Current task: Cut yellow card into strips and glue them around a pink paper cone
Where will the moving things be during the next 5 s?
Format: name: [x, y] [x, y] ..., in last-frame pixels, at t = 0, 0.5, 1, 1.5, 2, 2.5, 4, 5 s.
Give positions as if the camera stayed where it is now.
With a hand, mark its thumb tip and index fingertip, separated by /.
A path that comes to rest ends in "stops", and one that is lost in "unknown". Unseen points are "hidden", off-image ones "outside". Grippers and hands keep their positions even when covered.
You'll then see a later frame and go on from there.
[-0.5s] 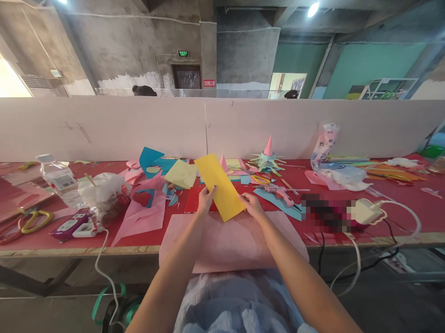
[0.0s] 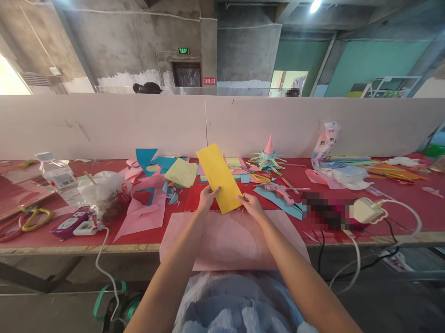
yellow card sheet: [220, 179] [220, 177] [225, 179] [229, 183] [235, 190] [235, 189] [235, 188] [221, 174]
left hand: [221, 187]/[219, 185] [221, 188]/[220, 186] [224, 190]/[223, 189] [226, 192]/[226, 191] [231, 198]/[231, 196] [232, 198]/[231, 197] [231, 198]/[231, 196] [221, 188]/[219, 186]
right hand: [237, 196]/[240, 201] [237, 196]/[242, 202] [240, 193]/[242, 202] [245, 190]/[240, 200] [242, 192]/[237, 193] [243, 192]/[246, 198] [241, 193]/[249, 203] [238, 196]/[239, 202]

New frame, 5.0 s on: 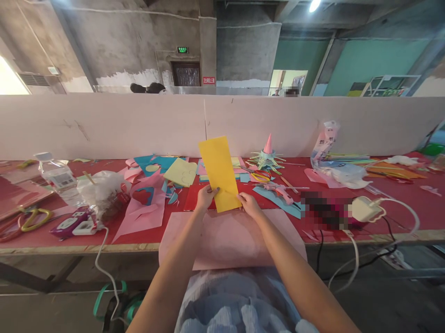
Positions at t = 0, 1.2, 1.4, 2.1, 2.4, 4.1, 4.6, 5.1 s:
yellow card sheet: [220, 174] [236, 190] [235, 195] [237, 202] [238, 197] [235, 197] [235, 201] [236, 207]
left hand: [220, 188]/[218, 186] [232, 203]/[232, 201] [232, 204]/[233, 202] [232, 208]/[234, 205] [232, 207]/[234, 205] [231, 198]/[230, 202] [233, 199]/[232, 202] [233, 202]/[233, 204]
right hand: [237, 195]/[238, 201] [248, 187]/[247, 194] [250, 187]/[248, 193] [243, 191]/[243, 189] [244, 190]/[244, 188] [249, 186]/[245, 192] [249, 185]/[245, 190] [249, 187]/[246, 187]

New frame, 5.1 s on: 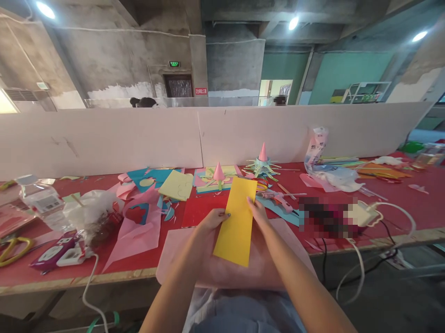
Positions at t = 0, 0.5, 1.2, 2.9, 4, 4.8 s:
yellow card sheet: [236, 220] [237, 220] [236, 220] [243, 208] [228, 205] [230, 207]
left hand: [233, 215]/[233, 217] [235, 216]/[234, 219] [234, 216]/[233, 219] [232, 228]/[236, 223] [221, 201]/[219, 207] [224, 203]/[217, 205]

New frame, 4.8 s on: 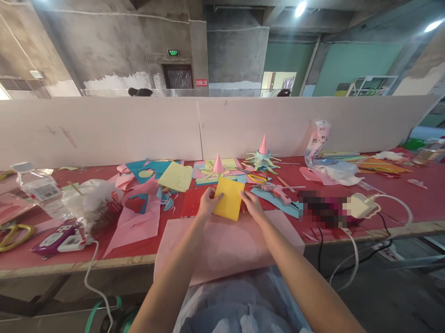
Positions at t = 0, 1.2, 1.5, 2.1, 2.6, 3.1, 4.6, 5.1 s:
left hand: [223, 193]/[216, 196] [217, 190]/[217, 195] [220, 191]/[220, 192] [218, 191]/[219, 193] [218, 190]/[219, 192] [216, 189]/[217, 191] [217, 193]/[222, 188] [216, 189]/[215, 188]

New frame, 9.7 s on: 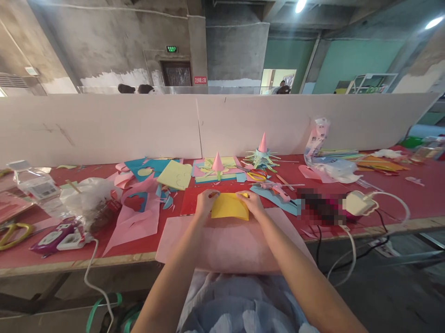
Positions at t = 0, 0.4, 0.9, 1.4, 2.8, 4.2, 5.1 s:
right hand: [238, 194]/[236, 194] [239, 193]/[238, 192] [240, 193]/[238, 191] [239, 193]/[238, 193] [240, 193]/[239, 193] [243, 188]/[239, 193] [246, 187]/[251, 198]

